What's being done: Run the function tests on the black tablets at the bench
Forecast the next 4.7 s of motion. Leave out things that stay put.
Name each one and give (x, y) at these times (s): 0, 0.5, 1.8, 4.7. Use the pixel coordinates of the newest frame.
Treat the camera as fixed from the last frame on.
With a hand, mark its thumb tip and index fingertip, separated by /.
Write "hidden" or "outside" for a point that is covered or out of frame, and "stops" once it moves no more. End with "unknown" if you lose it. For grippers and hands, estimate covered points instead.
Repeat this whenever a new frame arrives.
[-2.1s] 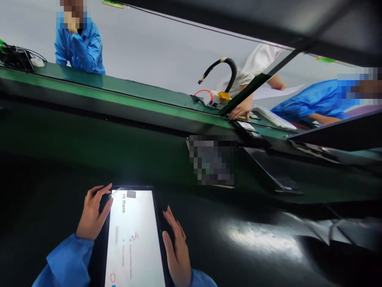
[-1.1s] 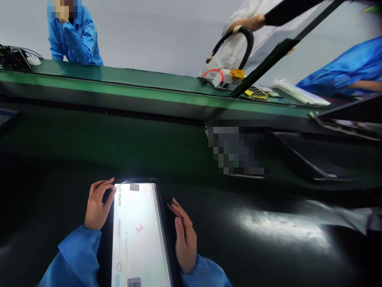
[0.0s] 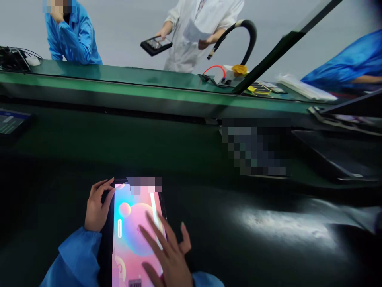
black tablet with test menu: (141, 238) (139, 234) (139, 226) (140, 236)
left hand: (113, 190)/(114, 192) (112, 191)/(113, 192) (119, 190)/(111, 181) (113, 187)/(113, 184)
right hand: (142, 255)/(138, 223) (150, 249)/(153, 221) (162, 231)/(169, 212) (180, 276)/(161, 252)

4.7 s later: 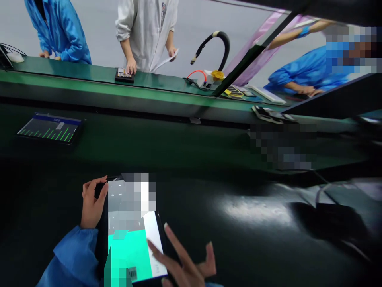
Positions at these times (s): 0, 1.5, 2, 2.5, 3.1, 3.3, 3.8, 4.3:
right hand: (171, 257)/(154, 239) (139, 284)/(131, 281) unknown

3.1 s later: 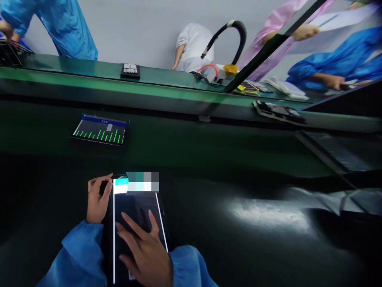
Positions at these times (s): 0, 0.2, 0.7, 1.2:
black tablet with test menu: (138, 229) (137, 227) (138, 224) (136, 221)
right hand: (122, 255)/(118, 235) (145, 247)/(137, 229) (172, 222)/(165, 208) (152, 200)/(146, 189)

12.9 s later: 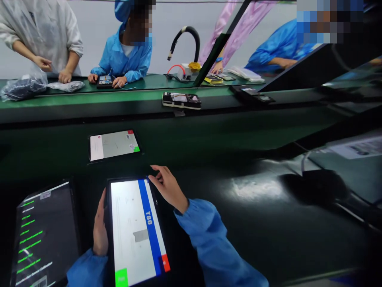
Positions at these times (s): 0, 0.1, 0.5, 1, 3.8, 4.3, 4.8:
black tablet with blue T80 banner: (137, 231) (136, 230) (147, 231) (211, 214) (249, 122) stops
black tablet with grey-white screen: (113, 145) (113, 145) (113, 145) (113, 145) (148, 151) (150, 197) (161, 219)
right hand: (151, 175)/(150, 167) (158, 181)/(156, 173) (196, 227)/(170, 223) (221, 222)/(199, 217) (172, 148)/(167, 160) unknown

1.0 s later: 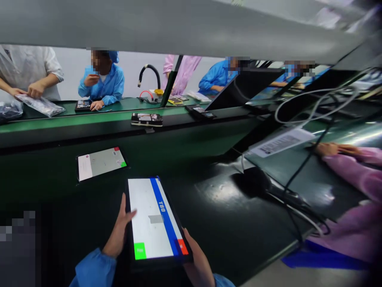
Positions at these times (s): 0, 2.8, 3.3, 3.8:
black tablet with blue T80 banner: (155, 220) (172, 144) stops
black tablet with grey-white screen: (101, 163) (122, 169) (125, 216) (135, 237)
right hand: (183, 229)/(169, 228) (142, 164)/(141, 175) unknown

